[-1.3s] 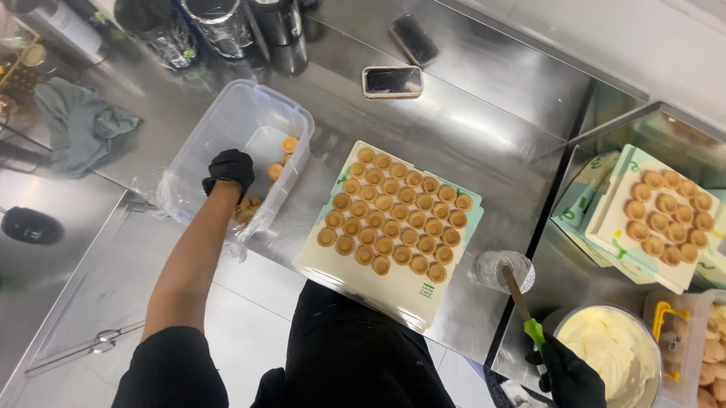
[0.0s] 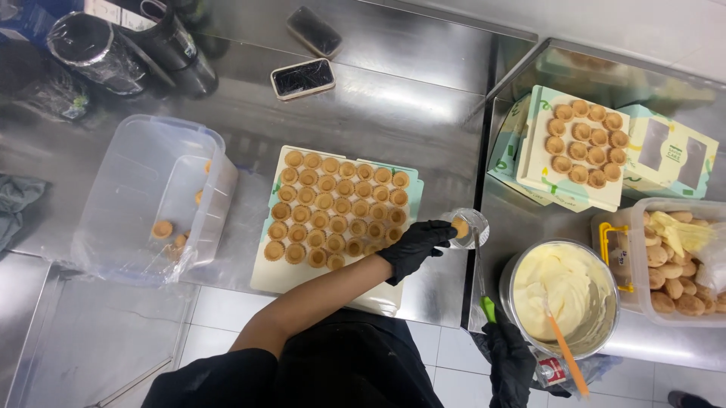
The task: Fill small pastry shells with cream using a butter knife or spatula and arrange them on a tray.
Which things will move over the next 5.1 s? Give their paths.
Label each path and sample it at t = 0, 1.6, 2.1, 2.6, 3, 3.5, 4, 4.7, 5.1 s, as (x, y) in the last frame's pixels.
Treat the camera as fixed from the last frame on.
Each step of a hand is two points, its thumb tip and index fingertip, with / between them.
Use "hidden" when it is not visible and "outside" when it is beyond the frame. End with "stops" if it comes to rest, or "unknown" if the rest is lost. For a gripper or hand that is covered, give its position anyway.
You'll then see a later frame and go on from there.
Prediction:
green-handled metal spatula: (484, 295) (487, 269) (457, 273) (423, 277) (393, 272) (453, 277) (468, 271) (484, 267) (497, 261)
small round pastry shell: (459, 228) (357, 265) stops
small round pastry shell: (162, 229) (162, 229) (213, 216) (274, 200) (343, 217) (386, 256) (378, 265) stops
left hand: (448, 232)/(452, 232) (359, 281)/(352, 268) (166, 228)/(166, 227) (257, 214)/(261, 201) (337, 233)/(340, 220) (372, 266)/(374, 258) (371, 274)/(367, 272) (195, 202)/(182, 191) (190, 249)/(187, 244)
right hand: (495, 334)/(499, 317) (498, 295)/(489, 292) unknown

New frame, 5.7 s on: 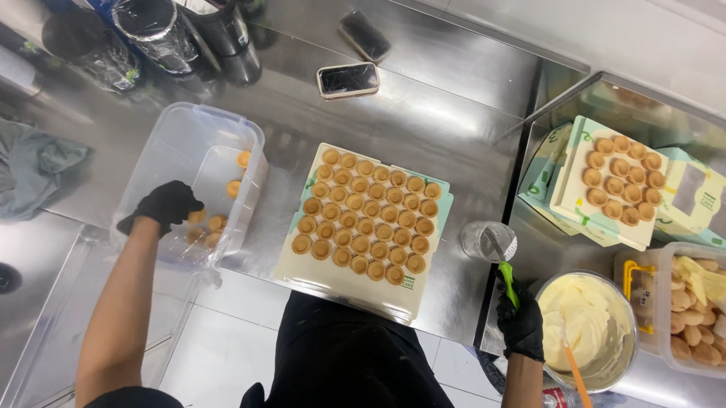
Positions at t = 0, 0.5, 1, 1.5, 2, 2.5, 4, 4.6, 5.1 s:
green-handled metal spatula: (504, 265) (505, 288) (500, 323) (502, 321) (499, 272) (498, 281) stops
small round pastry shell: (195, 215) (337, 171) (501, 256) (490, 263) (418, 287) (418, 276) hidden (406, 270) (406, 270)
left hand: (201, 206)/(191, 209) (323, 171)/(329, 172) (489, 257)/(495, 249) (478, 261)/(487, 255) (412, 298)/(411, 295) (408, 278)/(414, 262) (344, 310)/(361, 282) (344, 296)/(362, 282) (345, 296)/(362, 279)
right hand: (518, 284)/(504, 276) (522, 316)/(506, 313) (508, 374)/(518, 351) (508, 372)/(519, 342) (507, 299)/(516, 287) (449, 278)/(456, 253) (343, 243)/(352, 209) (301, 244)/(307, 205) (301, 240)/(305, 205)

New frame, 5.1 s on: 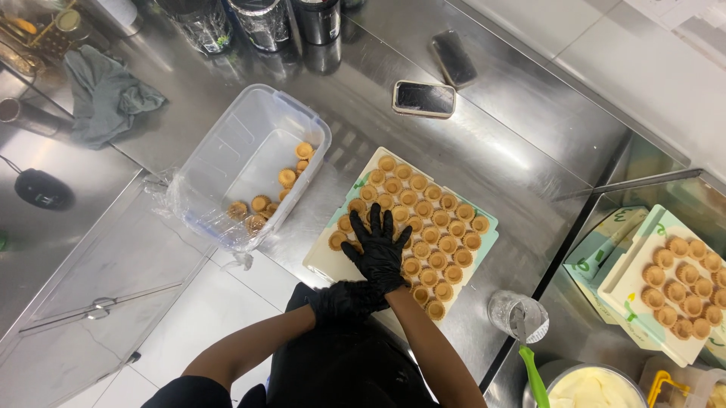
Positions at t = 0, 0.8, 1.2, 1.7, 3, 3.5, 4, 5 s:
left hand: (368, 314)/(390, 303) (366, 312)/(383, 304) (365, 312)/(386, 301) (367, 312)/(387, 301) (368, 319)/(388, 297) (383, 306)/(400, 294) (407, 288)/(425, 259) (407, 326)/(430, 303)
right hand: (342, 246)/(355, 213) (335, 234)/(350, 203) (332, 219)/(356, 183) (345, 226)/(369, 190) (381, 263)/(401, 233) (427, 282)/(455, 257) (421, 291)/(449, 266) (440, 265)/(464, 245)

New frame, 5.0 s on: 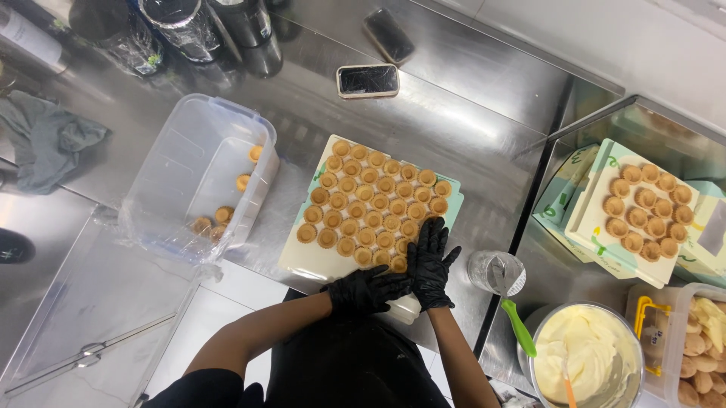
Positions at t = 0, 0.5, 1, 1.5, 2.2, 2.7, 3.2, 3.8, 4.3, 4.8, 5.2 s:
left hand: (388, 311)/(407, 285) (385, 309)/(409, 293) (386, 309)/(408, 292) (385, 307)/(407, 291) (387, 307)/(408, 292) (405, 286)/(417, 275) (399, 265)/(404, 250) (399, 263)/(405, 249) (398, 261)/(405, 238) (367, 212)/(356, 178) (209, 200)/(209, 198)
right hand: (410, 245)/(429, 222) (412, 242)/(428, 219) (410, 199)/(434, 173) (401, 196)/(422, 173) (410, 191)/(422, 173) (425, 240)/(433, 216) (414, 273)/(419, 254) (414, 264)/(428, 241) (412, 254)/(431, 232) (396, 241)/(418, 215) (501, 299)/(528, 279)

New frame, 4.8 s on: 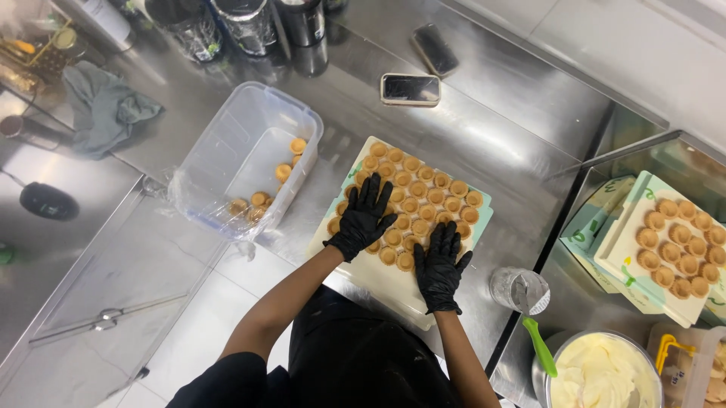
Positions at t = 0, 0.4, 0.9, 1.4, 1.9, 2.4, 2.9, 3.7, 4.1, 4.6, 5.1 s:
green-handled metal spatula: (529, 321) (529, 321) (543, 323) (521, 311) (531, 345) (519, 335) (519, 321) (512, 321) (517, 325) (512, 317) (514, 303)
small round pastry shell: hidden hidden hidden (458, 248) (491, 271) (513, 275) (491, 296) (329, 250) stops
small round pastry shell: hidden hidden hidden hidden hidden hidden hidden hidden hidden (251, 220) (266, 168)
left hand: (392, 216)/(386, 182) (240, 189)/(240, 187) (246, 161)/(241, 157) (448, 250)/(450, 250) (486, 273)/(488, 273) (508, 279)/(508, 280) (477, 305)/(492, 290) (332, 266)/(327, 254) (256, 199)/(251, 199) (254, 220)/(259, 216) (267, 159)/(272, 162)
right hand: (418, 248)/(443, 224) (519, 317)/(548, 300) (545, 336)/(533, 338) (530, 324)/(510, 316) (523, 378)/(525, 355) (509, 364)/(512, 365) (520, 341)/(508, 326) (518, 341)/(505, 331) (524, 346)/(513, 337) (522, 340)/(513, 326) (525, 324)/(512, 313)

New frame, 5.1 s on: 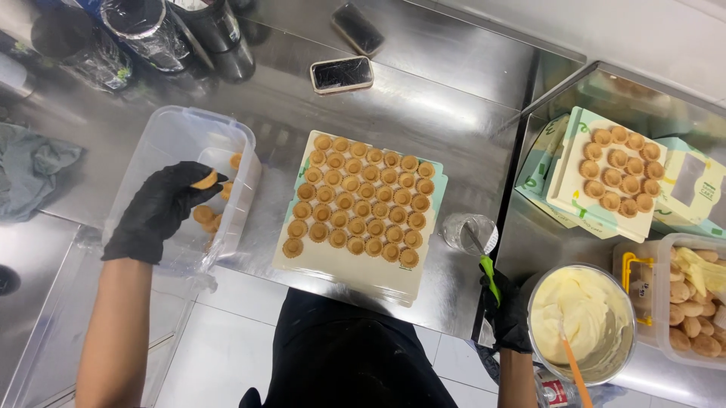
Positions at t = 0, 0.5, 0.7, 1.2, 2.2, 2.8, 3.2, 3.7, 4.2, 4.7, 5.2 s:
green-handled metal spatula: (484, 260) (505, 285) (499, 297) (489, 294) (497, 281) (494, 276) (507, 286) (517, 292) (508, 293) (428, 285) (433, 273)
small round pastry shell: (205, 180) (415, 222) (466, 237) (480, 238) (386, 264) (310, 252) stops
small round pastry shell: (203, 213) (203, 213) (203, 213) (203, 213) (203, 213) (203, 213) (204, 197) (205, 174) (207, 148) (387, 221) (384, 239)
left hand: (202, 171)/(209, 172) (402, 219)/(408, 220) (455, 236)/(459, 236) (476, 238)/(475, 243) (374, 279)/(390, 262) (318, 270)/(314, 252) (210, 195)/(202, 192) (219, 217)/(209, 208) (207, 144)/(210, 131) (382, 241)/(383, 207) (372, 250)/(375, 232)
right hand: (499, 276)/(485, 269) (510, 317)/(512, 297) (501, 337)/(508, 311) (488, 331)/(496, 305) (506, 307)/(497, 299) (501, 303)/(488, 303) (516, 310)/(504, 299) (526, 326)/(509, 307) (517, 330)/(511, 308) (446, 328)/(447, 300) (447, 317)/(450, 285)

